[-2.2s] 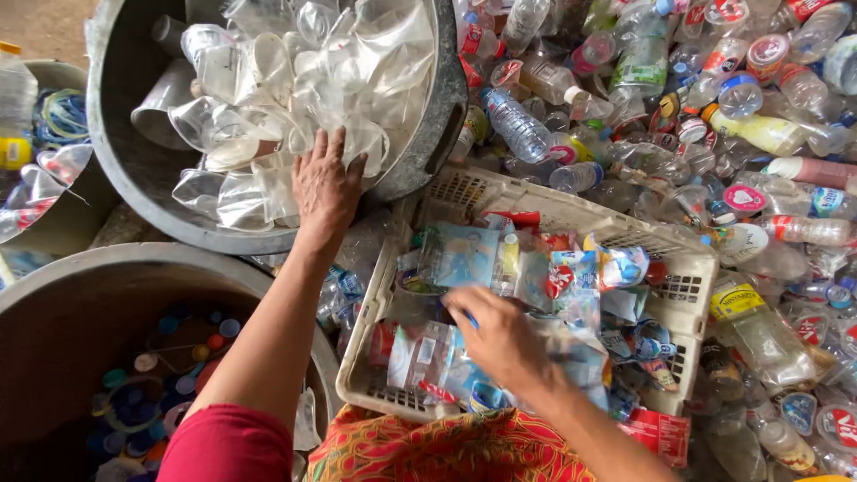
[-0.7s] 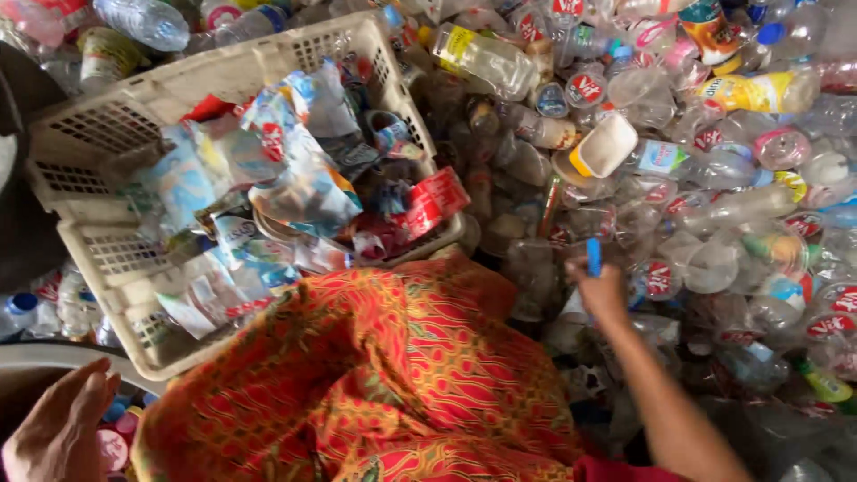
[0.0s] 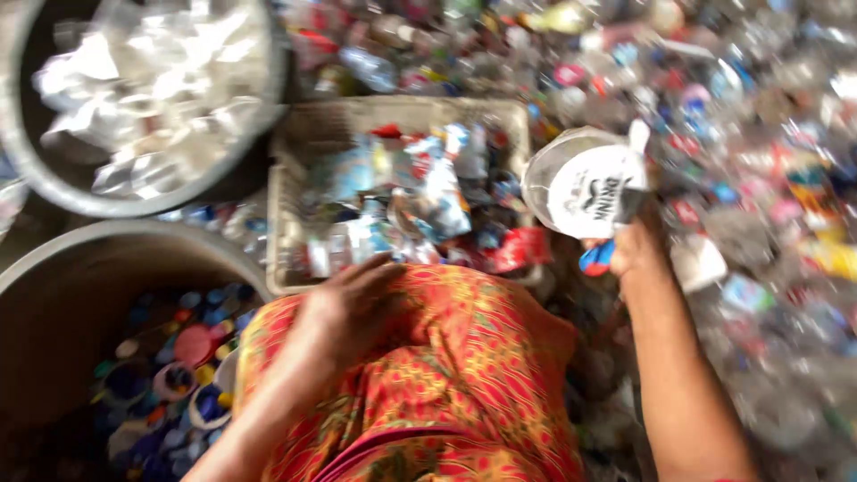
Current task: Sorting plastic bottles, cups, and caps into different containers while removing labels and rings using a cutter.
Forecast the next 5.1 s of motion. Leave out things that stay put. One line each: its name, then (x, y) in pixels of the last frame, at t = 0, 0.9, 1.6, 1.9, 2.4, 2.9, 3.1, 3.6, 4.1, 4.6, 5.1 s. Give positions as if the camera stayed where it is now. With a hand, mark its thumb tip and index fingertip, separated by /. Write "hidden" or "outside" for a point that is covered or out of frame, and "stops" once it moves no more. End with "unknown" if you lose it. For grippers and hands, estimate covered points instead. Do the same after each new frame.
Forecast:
blue utility cutter: (609, 241) (310, 259) (320, 307) (336, 316) (359, 328) (328, 330) (306, 318) (359, 304) (343, 303) (436, 205) (300, 277)
clear plastic cup: (569, 181) (257, 308) (236, 347) (238, 340) (225, 343) (233, 341) (237, 338) (247, 325) (260, 331) (234, 341) (206, 284)
white DRINK film lid: (597, 191) (265, 306) (249, 361) (259, 352) (263, 355) (286, 347) (280, 343) (307, 319) (306, 320) (412, 192) (376, 244)
left hand: (403, 334)/(401, 305) (228, 339)/(195, 288) (227, 312)/(242, 304) (237, 304)/(252, 287) (251, 306)/(263, 294) (241, 300)/(278, 294) (244, 289)/(284, 286) (274, 320)/(273, 310) (304, 331)/(295, 311) (257, 353)/(243, 354) (241, 309)/(215, 297)
right hand: (597, 206)/(602, 206) (275, 280)/(278, 255) (309, 319)/(304, 306) (297, 320)/(273, 296) (340, 333)/(338, 328) (285, 319)/(296, 314) (273, 326)/(274, 325) (338, 284)/(333, 281) (316, 328)/(316, 311) (413, 183)/(415, 180) (272, 289)/(278, 266)

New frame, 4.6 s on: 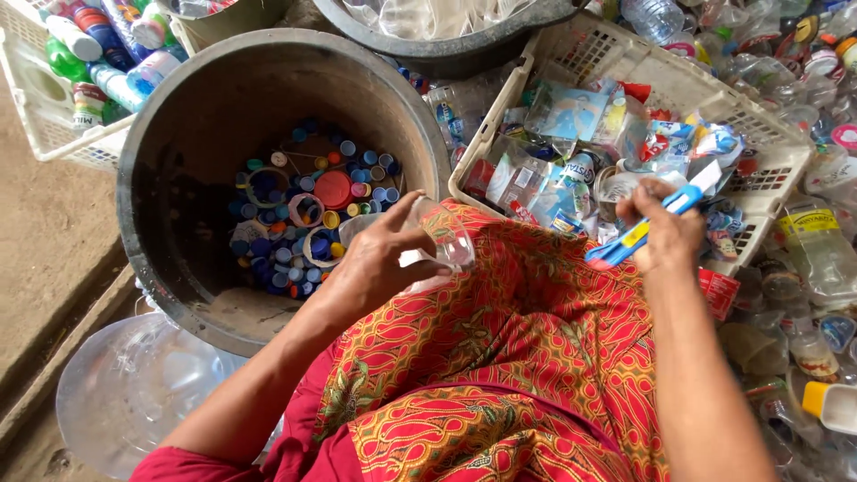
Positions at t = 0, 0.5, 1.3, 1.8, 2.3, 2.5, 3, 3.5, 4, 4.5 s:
blue utility cutter: (652, 222) (529, 228) (502, 243) (509, 237) (561, 226) (511, 235) (566, 215) (560, 229) (608, 174) (562, 238)
clear plastic cup: (426, 245) (445, 182) (447, 199) (439, 209) (428, 202) (436, 198) (440, 210) (463, 216) (490, 228) (457, 214)
white DRINK film lid: (629, 191) (607, 238) stops
left hand: (441, 269)/(426, 261) (460, 224)/(450, 200) (459, 231)/(457, 222) (451, 242)/(443, 241) (440, 237)/(436, 235) (453, 233)/(445, 231) (448, 240)/(441, 234) (467, 254)/(465, 250) (480, 271)/(481, 256) (471, 266)/(483, 248)
right hand: (644, 186)/(648, 184) (501, 225)/(505, 200) (507, 245)/(499, 223) (526, 247)/(508, 230) (557, 236)/(549, 221) (521, 236)/(506, 220) (540, 221)/(534, 210) (514, 229)/(516, 237) (608, 189)/(603, 148) (527, 254)/(516, 234)

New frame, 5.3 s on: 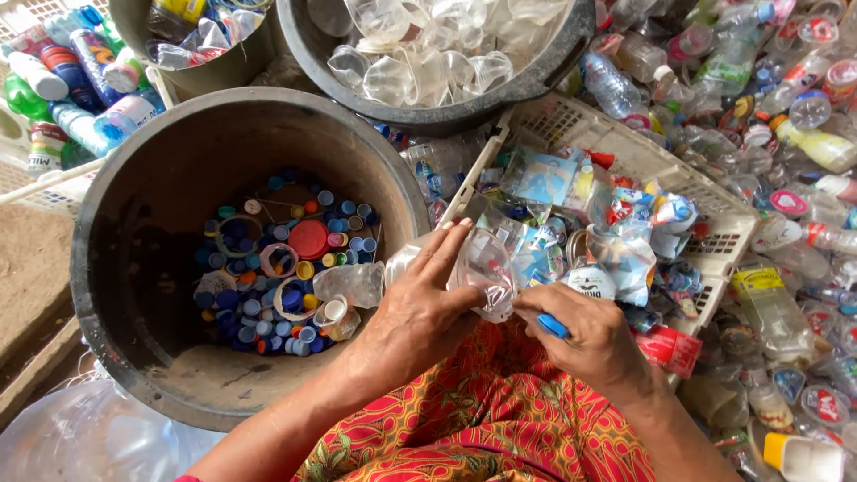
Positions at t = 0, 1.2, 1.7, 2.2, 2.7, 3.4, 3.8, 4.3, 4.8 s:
blue utility cutter: (549, 324) (514, 80) (681, 324) (715, 373) (758, 395) (595, 262) (473, 248) (339, 262) (318, 267)
clear plastic cup: (462, 270) (533, 10) hidden hidden hidden outside stops
small coffee drink bottle: (767, 402) (767, 402) (767, 402) (751, 412) (744, 331) (528, 300) (431, 286) (303, 311) (278, 324)
gold bottle cap: hidden hidden hidden hidden (728, 282) hidden hidden (320, 283) (300, 291)
brown ABC bottle label: hidden hidden hidden hidden (738, 333) (519, 296) (420, 301) (322, 305) (309, 317)
left hand: (475, 316)/(487, 289) (465, 199)/(472, 173) (563, 269)/(574, 262) (599, 297)/(606, 290) (611, 290)/(607, 291) (534, 344)/(512, 254) (451, 310)/(418, 267) (346, 323)/(323, 285) (333, 331)/(326, 296)
right hand: (527, 320)/(521, 304) (496, 33)/(513, 31) (691, 295)/(664, 283) (697, 361)/(731, 356) (764, 367)/(756, 363) (543, 260)/(551, 262) (439, 250)/(464, 269) (312, 297)/(330, 279) (295, 311)/(281, 271)

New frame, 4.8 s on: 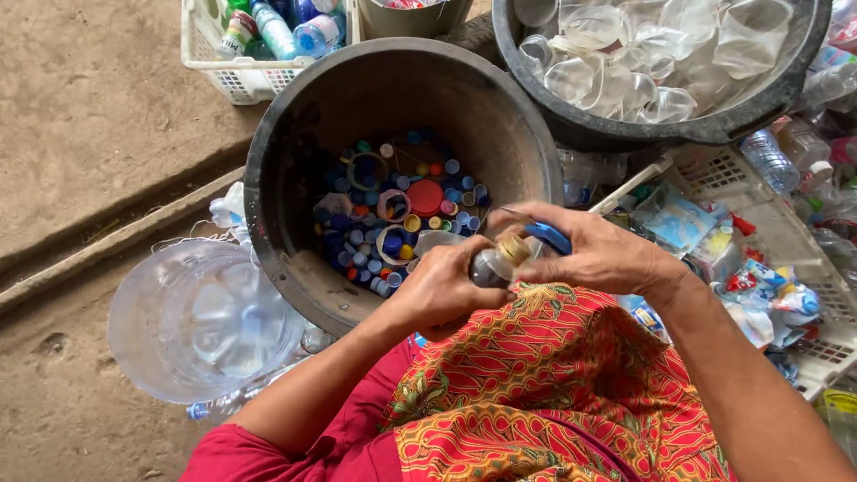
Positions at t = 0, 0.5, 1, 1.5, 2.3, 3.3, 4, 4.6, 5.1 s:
blue utility cutter: (545, 236) (528, 227) (482, 213) (528, 135) (636, 351) outside outside outside (790, 394)
small coffee drink bottle: (485, 270) (449, 284) (430, 237) (410, 225) (627, 325) outside outside (849, 457) outside
gold bottle cap: (514, 249) (489, 251) (455, 227) (493, 155) hidden hidden hidden hidden hidden
brown ABC bottle label: (479, 273) (440, 308) (432, 248) (412, 236) (584, 312) outside (786, 388) (776, 415) (782, 379)
left hand: (505, 297)/(496, 260) (485, 304)/(483, 263) (465, 264)/(443, 215) (455, 260)/(426, 204) (609, 244)/(629, 249) outside (853, 346)/(832, 329) (820, 397)/(801, 345) (824, 346)/(819, 312)
right hand: (515, 268)/(492, 222) (506, 260)/(488, 249) (460, 243)/(451, 216) (506, 164)/(511, 125) (626, 317)/(609, 292) outside outside outside (808, 363)/(811, 354)

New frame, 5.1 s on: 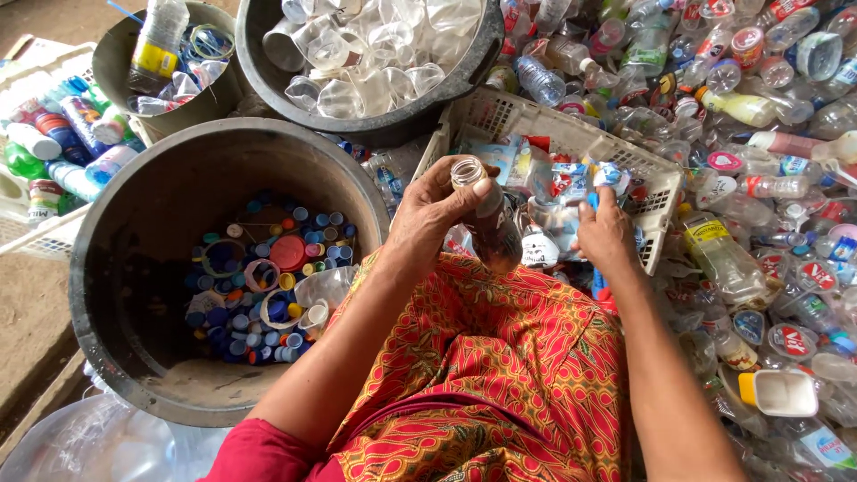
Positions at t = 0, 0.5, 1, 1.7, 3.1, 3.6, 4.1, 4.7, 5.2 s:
blue utility cutter: (595, 234) (539, 213) (568, 211) (511, 210) hidden (552, 218) (568, 221) (625, 225) (638, 213)
small coffee drink bottle: (486, 217) (515, 189) (496, 184) (485, 188) (489, 197) (504, 216) (513, 218) (559, 203) (569, 208)
brown ABC bottle label: (490, 225) (516, 200) (498, 192) (488, 199) (492, 208) (507, 228) (515, 233) (558, 218) (573, 216)
left hand: (484, 185)/(483, 165) (543, 169)/(520, 154) (519, 151)/(504, 145) (506, 157)/(500, 169) (508, 157)/(490, 171) (526, 179)/(512, 188) (543, 187)/(529, 195) (619, 178)/(596, 162) (621, 187)/(609, 163)
right hand: (586, 204)/(590, 196) (528, 212)/(534, 203) (559, 214)/(560, 207) (506, 224)/(513, 195) (516, 217)/(514, 185) (523, 218)/(530, 201) (536, 226)/(550, 197) (576, 219)/(589, 213) (610, 199)/(607, 206)

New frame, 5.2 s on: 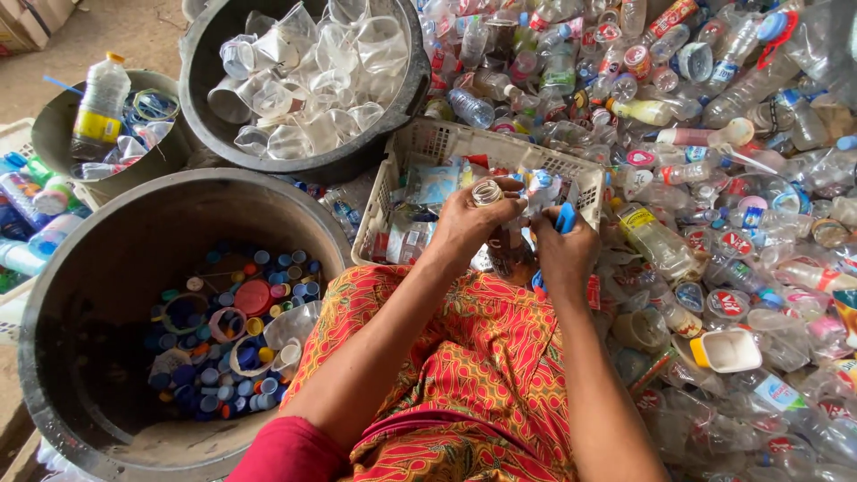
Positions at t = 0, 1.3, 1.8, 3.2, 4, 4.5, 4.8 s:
blue utility cutter: (561, 225) (540, 220) (539, 215) (562, 222) (531, 224) (541, 281) hidden
small coffee drink bottle: (499, 230) (496, 201) (490, 201) (501, 215) (472, 194) (460, 144) (486, 174)
brown ABC bottle label: (506, 237) (496, 224) (493, 227) (518, 222) (539, 213) (542, 223) hidden
left hand: (536, 206)/(525, 186) (513, 183)/(502, 164) (490, 179)/(484, 163) (527, 177)/(510, 172) (480, 161)/(474, 157) (454, 117)/(456, 112) (496, 148)/(491, 141)
right hand: (536, 217)/(535, 223) (528, 211)/(528, 204) (519, 196)/(526, 179) (543, 210)/(540, 209) (521, 222)/(528, 226) (537, 279)/(545, 288) (513, 209)/(513, 184)

